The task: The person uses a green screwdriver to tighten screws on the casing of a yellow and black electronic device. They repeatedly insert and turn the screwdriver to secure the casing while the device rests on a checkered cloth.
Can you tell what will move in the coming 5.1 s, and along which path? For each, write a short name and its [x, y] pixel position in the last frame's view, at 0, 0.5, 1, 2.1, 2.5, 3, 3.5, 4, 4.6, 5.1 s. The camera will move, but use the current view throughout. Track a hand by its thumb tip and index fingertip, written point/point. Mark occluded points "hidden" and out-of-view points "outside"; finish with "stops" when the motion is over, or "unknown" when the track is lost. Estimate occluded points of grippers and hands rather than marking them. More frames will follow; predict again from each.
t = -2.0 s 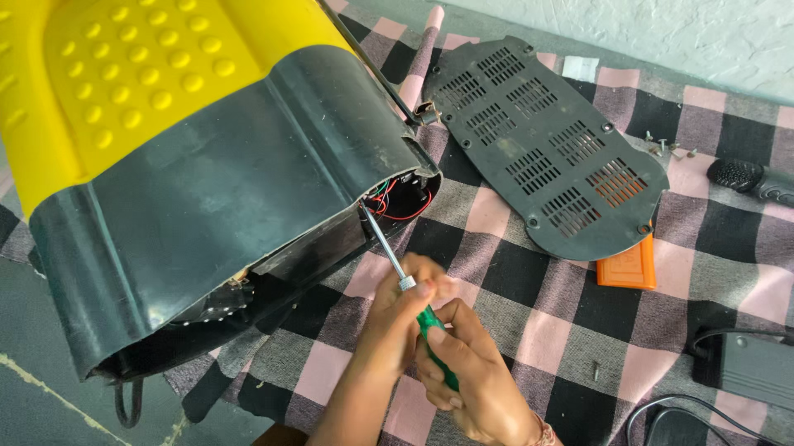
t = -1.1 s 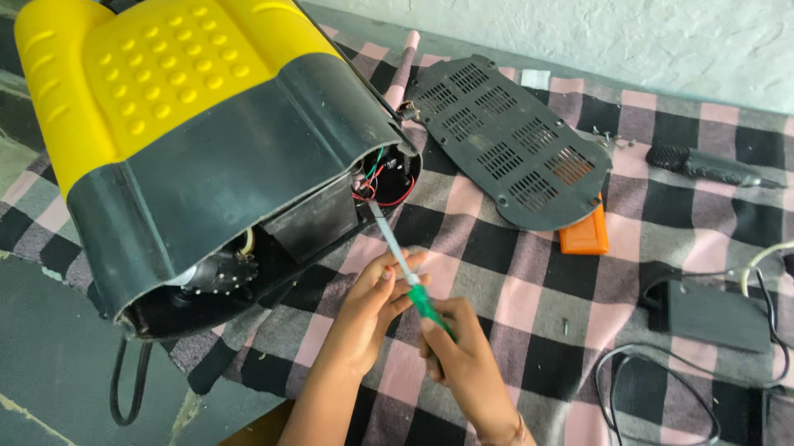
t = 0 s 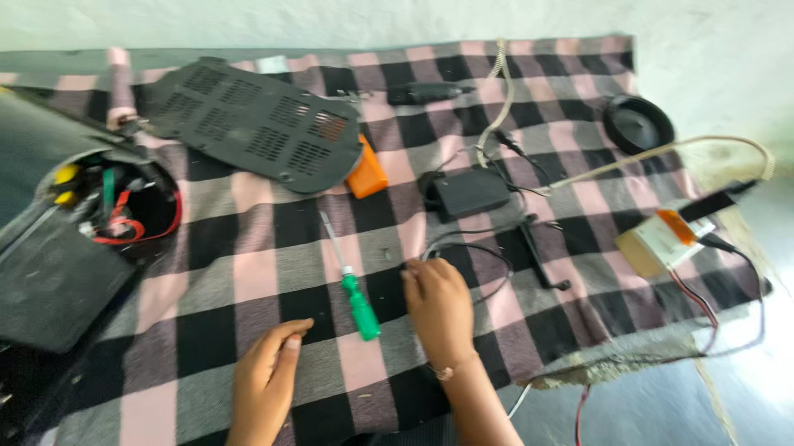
small metal screw: [386, 253] [340, 263] [279, 277] hidden hidden hidden hidden hidden hidden hidden
left hand: [299, 336]/[308, 324] [288, 345]/[296, 335] [243, 398]/[235, 376] [24, 272]/outside [8, 269]/outside outside outside [49, 319]/[26, 318] [8, 329]/[14, 311] [2, 318]/[8, 301]
right hand: [409, 272]/[412, 264] [385, 261]/[386, 258] [275, 280]/[274, 270] [91, 315]/[60, 285] [82, 331]/[58, 270] [72, 331]/[39, 274] [75, 332]/[41, 281] [73, 284]/[67, 272] outside outside

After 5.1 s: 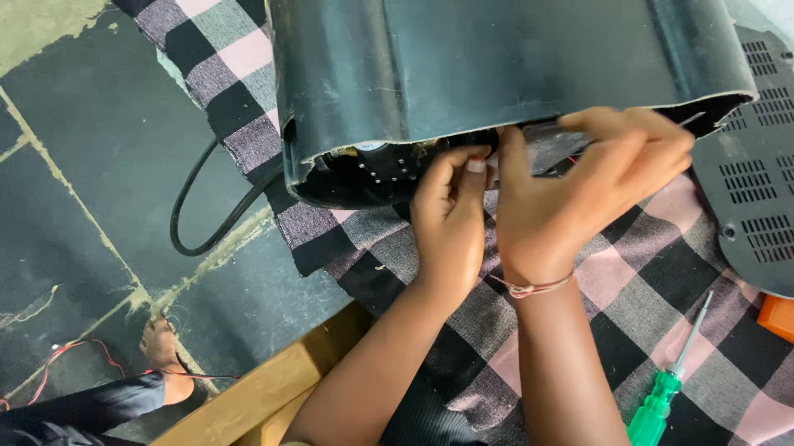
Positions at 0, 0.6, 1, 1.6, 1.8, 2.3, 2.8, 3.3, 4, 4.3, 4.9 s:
green-handled screwdriver: [671, 378] [671, 378] [671, 378] [671, 378] [671, 378] [671, 378] [671, 378] [696, 384] [588, 335] [547, 260] [538, 249]
left hand: [479, 160]/[489, 152] [494, 153]/[497, 118] [495, 172]/[496, 128] [508, 168]/[516, 112] [521, 170]/[509, 113] [502, 104]/[503, 102] [511, 107]/[510, 118] [506, 119]/[510, 124] [509, 108]/[513, 107] [507, 109]/[512, 112] [504, 109]/[510, 115]
right hand: [512, 131]/[559, 128] [518, 136]/[576, 102] [529, 147]/[585, 119] [539, 158]/[615, 158] [531, 181]/[571, 175] [513, 190]/[537, 179] [553, 186]/[569, 179] [662, 399]/[721, 395] [589, 367]/[630, 329] [550, 296]/[574, 259] [536, 278]/[558, 244]

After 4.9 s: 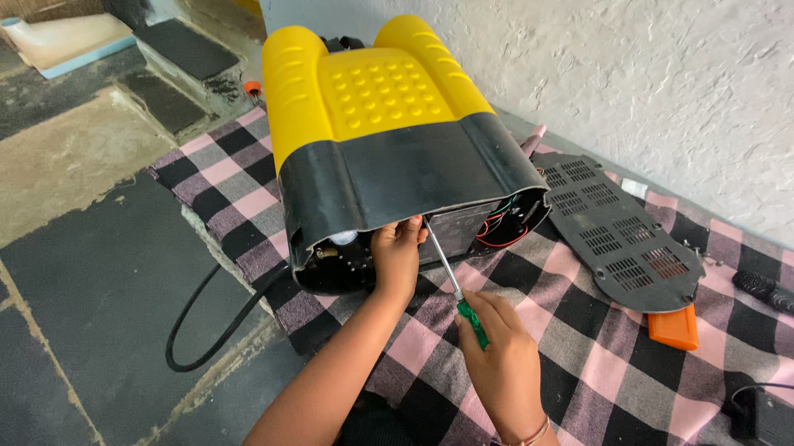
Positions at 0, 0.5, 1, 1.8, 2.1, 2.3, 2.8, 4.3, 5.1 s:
green-handled screwdriver: [462, 302] [459, 305] [478, 296] [455, 316] [476, 307] [465, 305] [466, 303] [473, 307] [471, 300]
right hand: [457, 318]/[465, 292] [456, 320]/[465, 294] [498, 299]/[474, 290] [449, 357]/[457, 310] [476, 340]/[483, 308] [466, 335]/[471, 304] [469, 333]/[473, 302] [474, 347]/[495, 316] [491, 341]/[497, 319]

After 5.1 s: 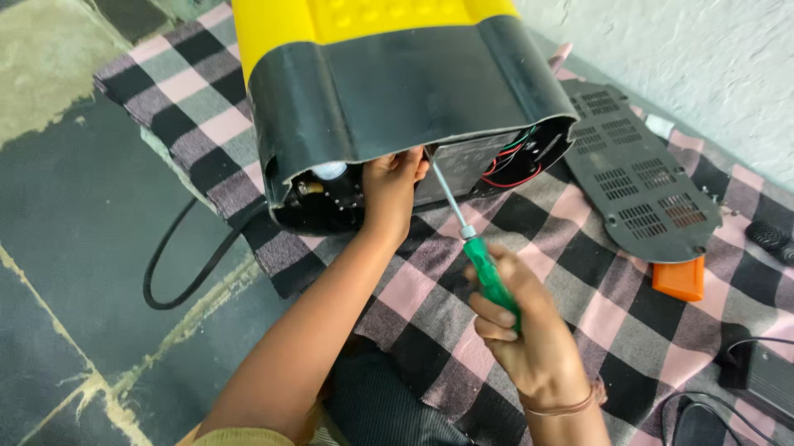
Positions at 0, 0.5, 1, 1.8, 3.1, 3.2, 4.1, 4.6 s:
green-handled screwdriver: [470, 239] [466, 245] [482, 226] [452, 249] [440, 221] [442, 240] [444, 248] [451, 258]
left hand: [418, 139]/[424, 146] [420, 142]/[424, 149] [417, 142]/[422, 150] [452, 232]/[455, 229] [432, 215]/[460, 207] [443, 226]/[463, 218] [445, 232]/[461, 237] [466, 248]/[478, 249]
right hand: [491, 283]/[499, 259] [476, 271]/[471, 263] [497, 271]/[497, 265] [461, 290]/[480, 265] [424, 272]/[433, 261] [427, 257]/[431, 253] [441, 280]/[450, 275] [432, 292]/[430, 295]

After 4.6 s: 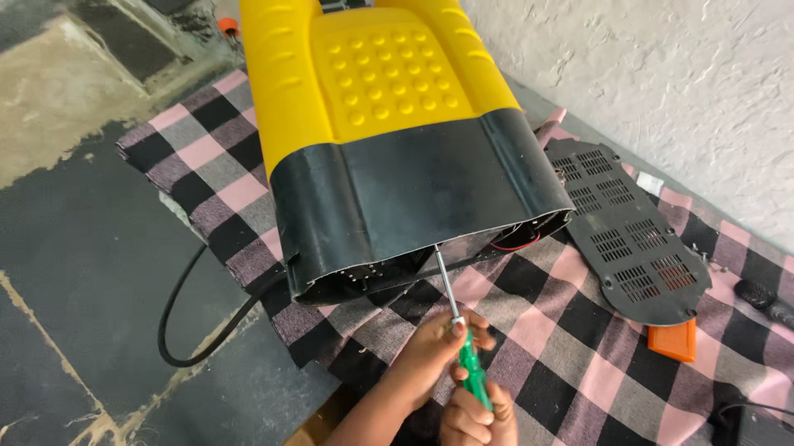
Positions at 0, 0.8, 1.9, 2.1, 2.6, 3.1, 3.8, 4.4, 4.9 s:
green-handled screwdriver: [460, 328] [449, 330] [469, 326] [472, 326] [468, 331] [479, 336] [460, 335] [452, 328] [472, 334]
left hand: [476, 327]/[487, 323] [434, 312]/[468, 320] [463, 316]/[481, 316] [484, 317]/[486, 322] [464, 327]/[486, 314] [482, 312]/[489, 319] [476, 335]/[471, 326] [459, 326]/[464, 321] [457, 337]/[489, 323]
right hand: [441, 360]/[439, 360] [430, 378]/[443, 367] [467, 410]/[480, 400] [496, 391]/[504, 384] [487, 404]/[492, 397] [515, 380]/[499, 387] [483, 378]/[472, 392] [441, 392]/[478, 356] [501, 367]/[478, 355]

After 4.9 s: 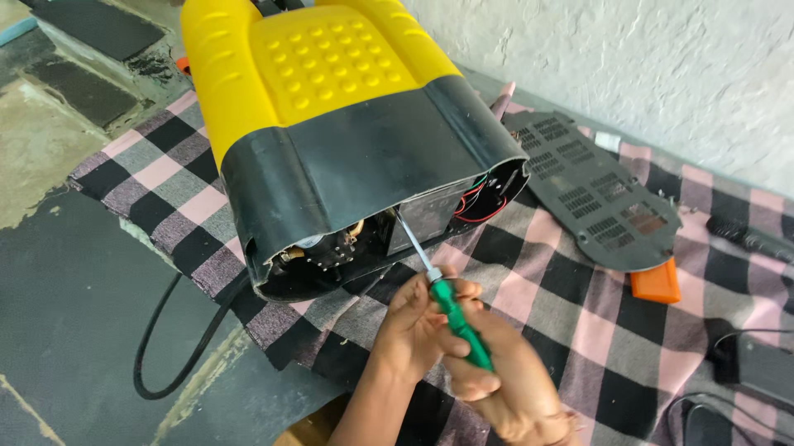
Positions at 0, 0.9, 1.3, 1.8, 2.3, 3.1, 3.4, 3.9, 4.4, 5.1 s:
green-handled screwdriver: [438, 282] [430, 296] [436, 278] [429, 271] [431, 271] [420, 281] [432, 284] [433, 293] [429, 290] [411, 287]
left hand: [419, 284]/[451, 268] [409, 279]/[440, 281] [431, 272]/[442, 265] [413, 265]/[435, 258] [428, 266]/[438, 263] [413, 277]/[435, 267] [431, 270]/[435, 264] [428, 286]/[442, 277] [420, 287]/[439, 272] [399, 292]/[419, 277]
right hand: [471, 310]/[451, 306] [439, 309]/[424, 312] [441, 311]/[457, 297] [460, 295]/[447, 305] [456, 312]/[469, 299] [428, 329]/[451, 287] [435, 331]/[418, 323] [435, 331]/[457, 299] [440, 327]/[437, 318] [409, 345]/[439, 330]

